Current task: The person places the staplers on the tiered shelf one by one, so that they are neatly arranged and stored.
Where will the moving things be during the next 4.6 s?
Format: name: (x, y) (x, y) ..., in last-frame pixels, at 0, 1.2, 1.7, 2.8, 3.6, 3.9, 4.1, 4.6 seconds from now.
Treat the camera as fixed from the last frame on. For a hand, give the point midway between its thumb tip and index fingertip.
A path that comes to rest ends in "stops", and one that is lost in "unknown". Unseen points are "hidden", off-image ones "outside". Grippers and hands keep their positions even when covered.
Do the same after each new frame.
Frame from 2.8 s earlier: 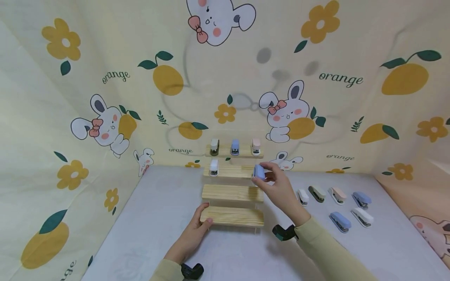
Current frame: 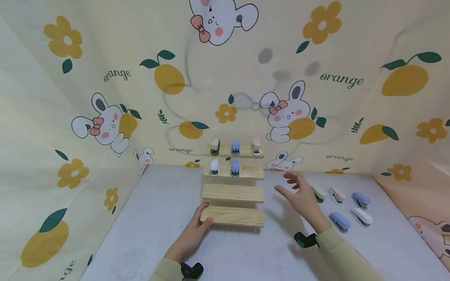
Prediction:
white mini stapler: (303, 196) (303, 196) (303, 196) (299, 194) (274, 174) (263, 170) (259, 168) (256, 167)
right hand: (284, 179) (301, 190) (301, 193) (299, 191) (276, 174) (265, 170) (261, 167) (258, 167)

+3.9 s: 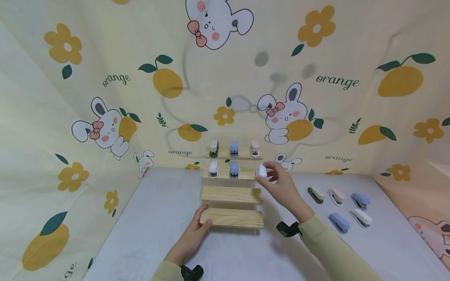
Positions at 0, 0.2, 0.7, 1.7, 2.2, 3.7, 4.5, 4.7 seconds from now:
right hand: (264, 171) (259, 169) (257, 169) (258, 169) (277, 179) (336, 211) (336, 219) (337, 219)

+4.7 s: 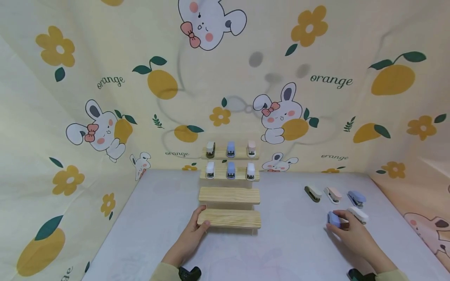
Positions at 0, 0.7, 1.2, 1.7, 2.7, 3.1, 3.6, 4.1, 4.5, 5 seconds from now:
blue mini stapler: (333, 220) (323, 215) (305, 204) (276, 196) (224, 192) (217, 191) (210, 191) stops
right hand: (333, 217) (326, 212) (306, 202) (278, 195) (226, 191) (219, 190) (212, 189) (210, 190) (210, 190) (216, 193)

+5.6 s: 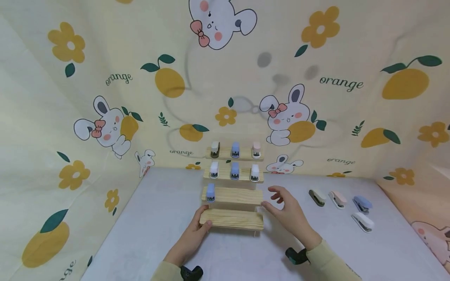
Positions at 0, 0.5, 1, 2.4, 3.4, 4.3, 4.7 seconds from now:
green and cream mini stapler: (317, 197) (317, 197) (317, 197) (314, 198) (294, 196) (262, 196) (246, 196)
right hand: (269, 195) (305, 191) (313, 190) (317, 197) (295, 194) (264, 196) (249, 196)

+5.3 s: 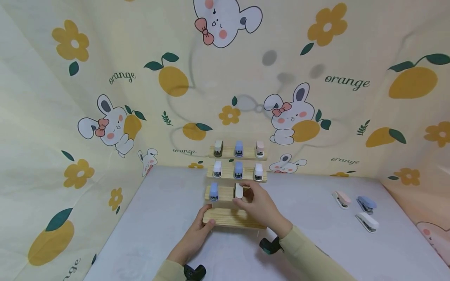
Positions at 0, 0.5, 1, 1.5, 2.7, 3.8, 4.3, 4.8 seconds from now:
right hand: (240, 191) (241, 191) (242, 193) (249, 196) (344, 204) (368, 211) (366, 215) (366, 216)

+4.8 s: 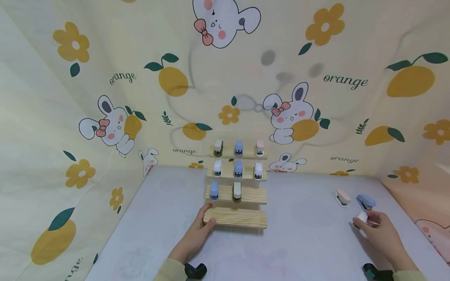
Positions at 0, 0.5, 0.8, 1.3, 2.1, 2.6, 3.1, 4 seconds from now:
white mini stapler: (361, 219) (340, 215) (322, 208) (290, 202) (261, 197) (257, 193) stops
right hand: (365, 215) (344, 211) (324, 206) (292, 201) (263, 196) (260, 193) stops

